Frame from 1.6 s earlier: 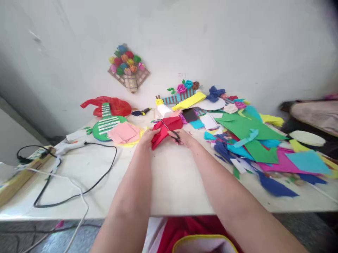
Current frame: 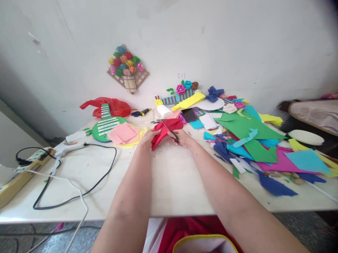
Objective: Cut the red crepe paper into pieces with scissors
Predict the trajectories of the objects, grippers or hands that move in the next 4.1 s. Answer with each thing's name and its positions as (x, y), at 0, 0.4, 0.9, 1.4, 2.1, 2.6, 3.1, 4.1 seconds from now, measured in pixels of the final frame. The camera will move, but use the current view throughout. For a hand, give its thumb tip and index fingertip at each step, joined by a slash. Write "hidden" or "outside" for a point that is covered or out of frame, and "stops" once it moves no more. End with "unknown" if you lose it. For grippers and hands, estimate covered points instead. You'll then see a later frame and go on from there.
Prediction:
black-handled scissors: (171, 133) (170, 133) (171, 132) (171, 132) (171, 133) (171, 133) (171, 133) (184, 126)
folded red crepe paper: (161, 134) (160, 134) (160, 134) (160, 134) (159, 134) (152, 130) (147, 129) (155, 131)
left hand: (162, 131)/(162, 130) (162, 130)/(162, 130) (164, 131)/(163, 131) (164, 132)/(163, 131) (163, 132)/(162, 131) (152, 125)/(150, 125) (145, 123)/(143, 124) (155, 125)/(154, 125)
right hand: (166, 134)/(172, 137) (166, 133)/(171, 137) (168, 131)/(171, 138) (167, 133)/(172, 137) (165, 132)/(171, 137) (168, 131)/(167, 135) (164, 133)/(166, 134) (182, 127)/(183, 128)

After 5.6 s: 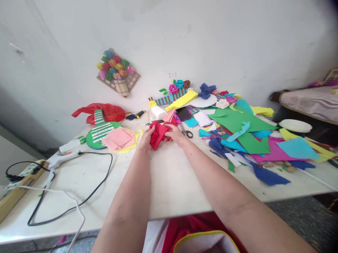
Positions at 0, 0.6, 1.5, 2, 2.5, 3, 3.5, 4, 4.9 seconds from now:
folded red crepe paper: (158, 135) (159, 131) (159, 131) (160, 130) (162, 129) (164, 129) (159, 128) (162, 129) (163, 132)
small red crepe paper square: hidden hidden hidden hidden hidden hidden (192, 112) (197, 124) (197, 124)
left hand: (156, 126)/(157, 128) (155, 127)/(155, 124) (153, 128)/(155, 127) (152, 126)/(152, 122) (153, 125)/(152, 121) (162, 131)/(155, 120) (154, 129)/(144, 121) (157, 131)/(147, 120) (154, 125)/(155, 129)
right hand: (164, 134)/(164, 124) (168, 131)/(163, 126) (167, 135)/(161, 128) (166, 131)/(162, 128) (169, 128)/(165, 126) (171, 126)/(171, 125) (194, 120)/(193, 117) unknown

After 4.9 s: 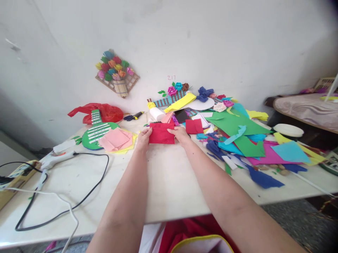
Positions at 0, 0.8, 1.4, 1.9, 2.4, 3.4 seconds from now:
folded red crepe paper: (162, 134) (163, 132) (172, 124) (175, 122) (169, 124) (169, 127)
red crepe paper sheet: (170, 125) (170, 125) (170, 125) (164, 135) (161, 139) (162, 142)
left hand: (152, 127)/(153, 130) (147, 125)/(152, 130) (158, 136)/(152, 138) (158, 136)/(153, 135) (155, 132)/(150, 131) (156, 133)/(156, 130)
right hand: (166, 129)/(169, 130) (168, 129)/(172, 128) (178, 124)/(180, 124) (181, 122)/(183, 123) (177, 122)/(177, 120) (175, 124)/(177, 123)

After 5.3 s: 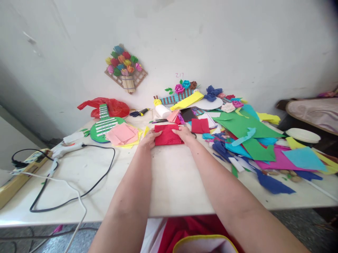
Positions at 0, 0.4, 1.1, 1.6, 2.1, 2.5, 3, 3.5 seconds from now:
left hand: (163, 131)/(163, 127) (164, 131)/(163, 127) (163, 130)/(160, 125) (160, 129)/(158, 125) (161, 130)/(159, 125) (161, 130)/(160, 125) (158, 125)/(159, 126) (158, 125)/(159, 127)

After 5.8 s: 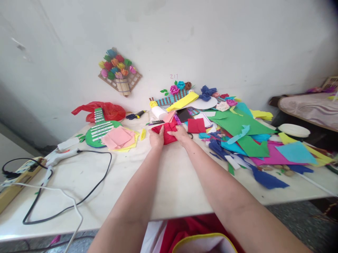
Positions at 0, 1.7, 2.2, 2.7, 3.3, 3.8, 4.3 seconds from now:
black-handled scissors: (190, 136) (190, 136) (190, 136) (181, 129) stops
folded red crepe paper: (165, 133) (165, 136) (165, 136) (160, 133) (154, 130) (152, 129) (149, 129)

